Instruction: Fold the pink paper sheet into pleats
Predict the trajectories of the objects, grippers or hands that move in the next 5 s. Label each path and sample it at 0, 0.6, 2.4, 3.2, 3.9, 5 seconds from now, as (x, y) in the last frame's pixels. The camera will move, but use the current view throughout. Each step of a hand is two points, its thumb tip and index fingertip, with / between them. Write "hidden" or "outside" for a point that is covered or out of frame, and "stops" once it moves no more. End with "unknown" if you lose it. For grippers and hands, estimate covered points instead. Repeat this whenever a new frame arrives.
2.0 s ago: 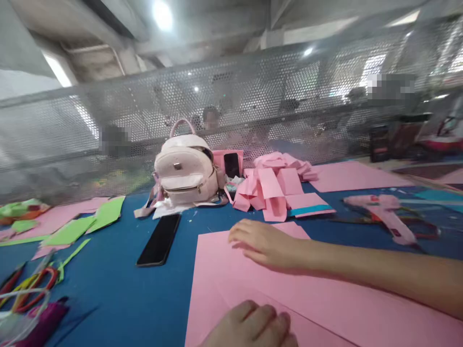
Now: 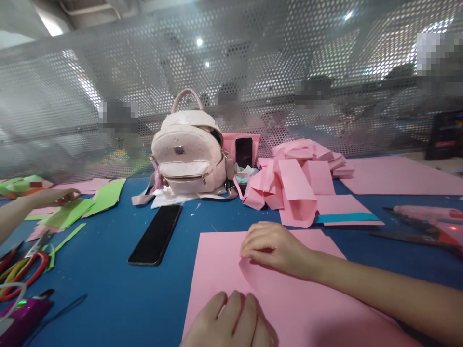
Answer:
folded pink paper sheet: (315, 312) (319, 319) (301, 303) (290, 291) (299, 314) outside
left hand: (256, 314)/(260, 316) (252, 316)/(259, 317) (258, 307)/(259, 288) (249, 294)/(252, 277) (259, 309)/(259, 284) (261, 321)/(268, 291)
right hand: (243, 254)/(243, 262) (243, 253)/(242, 262) (239, 253)/(247, 260) (239, 252)/(243, 258) (277, 316)/(243, 275) (321, 315)/(303, 260)

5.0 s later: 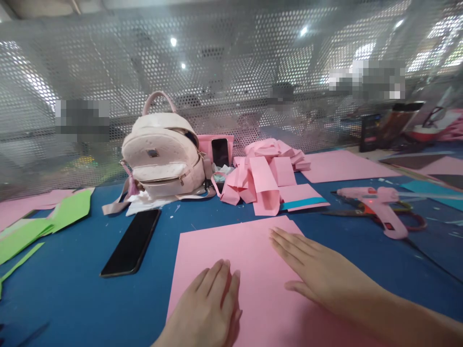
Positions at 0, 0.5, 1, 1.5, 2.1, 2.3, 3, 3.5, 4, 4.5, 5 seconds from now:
folded pink paper sheet: (293, 310) (324, 329) (336, 343) (318, 316) (301, 279) (285, 274) (270, 267) (259, 263) (269, 285) (293, 260) outside
left hand: (232, 297)/(239, 271) (235, 302)/(242, 275) (233, 296)/(245, 290) (229, 276)/(237, 262) (238, 268)/(236, 265) (257, 285)/(251, 301) (248, 275)/(244, 300) (242, 265)/(242, 294) (229, 269)/(222, 293) (235, 254)/(227, 242) (315, 270)/(269, 298)

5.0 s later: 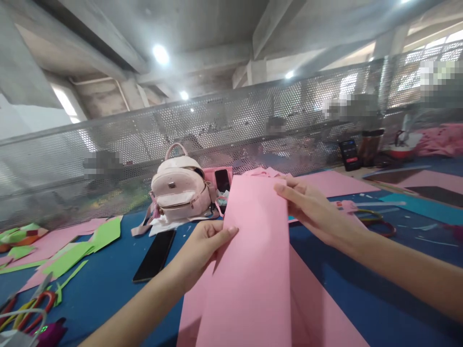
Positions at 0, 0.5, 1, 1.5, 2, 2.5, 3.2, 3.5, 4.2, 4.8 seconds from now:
folded pink paper sheet: (252, 260) (253, 279) (242, 265) (243, 265) (243, 266) (245, 271) (247, 267) stops
left hand: (243, 229)/(232, 250) (243, 251)/(238, 256) (235, 243)/(226, 256) (236, 241)/(230, 256) (231, 241)/(219, 258) (235, 247)/(221, 261) (231, 241)/(216, 256) (220, 235)/(210, 252) (220, 234)/(205, 251) (228, 239)/(216, 257)
right hand: (268, 192)/(264, 190) (251, 250)/(247, 243) (242, 249)/(238, 240) (242, 248)/(240, 240) (246, 234)/(257, 240) (246, 233)/(256, 237) (246, 234)/(254, 241) (245, 253)/(239, 246) (246, 234)/(261, 247) (247, 238)/(256, 242)

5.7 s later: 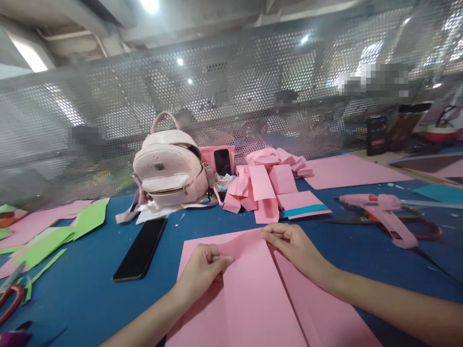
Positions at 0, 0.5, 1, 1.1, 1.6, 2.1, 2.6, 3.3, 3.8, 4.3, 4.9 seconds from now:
folded pink paper sheet: (252, 291) (251, 290) (250, 286) (250, 283) (250, 280) (245, 276) (244, 272) (239, 268) (236, 263) (227, 257) (219, 246)
left hand: (238, 255)/(216, 269) (237, 252)/(214, 266) (227, 243)/(213, 263) (224, 240)/(208, 261) (217, 236)/(201, 256) (212, 228)/(196, 245) (207, 222)/(194, 238) (197, 214)/(187, 228) (193, 212)/(184, 224) (187, 207)/(175, 221) (177, 201)/(172, 208)
right hand: (258, 235)/(267, 242) (257, 234)/(267, 243) (253, 246)/(280, 260) (252, 248)/(278, 260) (251, 248)/(282, 264) (250, 258)/(282, 264) (252, 251)/(283, 269) (251, 257)/(278, 267) (251, 255)/(280, 262) (251, 258)/(276, 264) (252, 249)/(277, 259)

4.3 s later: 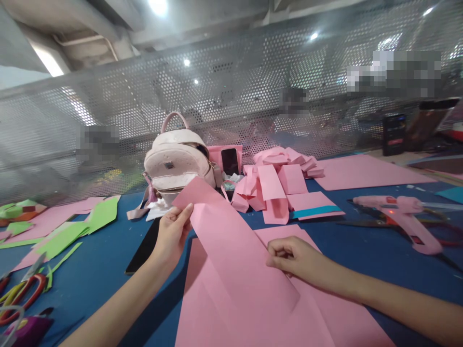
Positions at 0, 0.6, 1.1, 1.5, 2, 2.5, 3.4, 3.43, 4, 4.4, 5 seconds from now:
folded pink paper sheet: (237, 255) (229, 245) (219, 235) (216, 233) (250, 269) (254, 277) (259, 290) (260, 290) (261, 291) stops
left hand: (198, 205)/(186, 219) (188, 199)/(183, 206) (180, 196)/(176, 200) (178, 194)/(175, 198) (220, 221)/(210, 237) (228, 230)/(215, 248) (244, 250)/(221, 265) (246, 251)/(222, 266) (249, 261)/(225, 275) (251, 263)/(226, 276) (252, 262)/(230, 273)
right hand: (262, 258)/(287, 265) (263, 248)/(288, 260) (263, 247)/(287, 261) (263, 262)/(279, 270) (264, 251)/(278, 259) (263, 253)/(276, 260) (265, 247)/(281, 250) (265, 246)/(282, 249) (266, 240)/(280, 248) (267, 237)/(282, 246) (266, 239)/(266, 239)

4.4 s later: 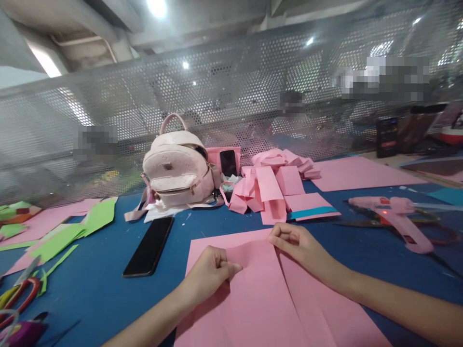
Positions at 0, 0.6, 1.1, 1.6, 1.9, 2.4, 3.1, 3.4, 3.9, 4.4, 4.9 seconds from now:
folded pink paper sheet: (260, 292) (262, 293) (262, 292) (262, 292) (262, 292) (263, 293) (256, 293) (253, 302) (222, 303) (263, 325) (262, 319)
left hand: (249, 264)/(225, 277) (251, 263)/(229, 274) (233, 240)/(240, 260) (234, 241)/(243, 259) (234, 242)/(239, 260) (239, 252)/(245, 259) (246, 267)/(244, 253) (245, 260)/(243, 250) (233, 293)/(237, 273) (241, 277)/(265, 256) outside/(261, 316)
right hand: (266, 237)/(280, 247) (264, 239)/(264, 240) (265, 237)/(265, 238) (265, 237)/(266, 239) (265, 238)/(265, 239) (264, 237)/(265, 239) (267, 247)/(255, 239) (264, 259)/(263, 255) (298, 239)/(294, 243) (342, 286)/(330, 294) outside/(287, 310)

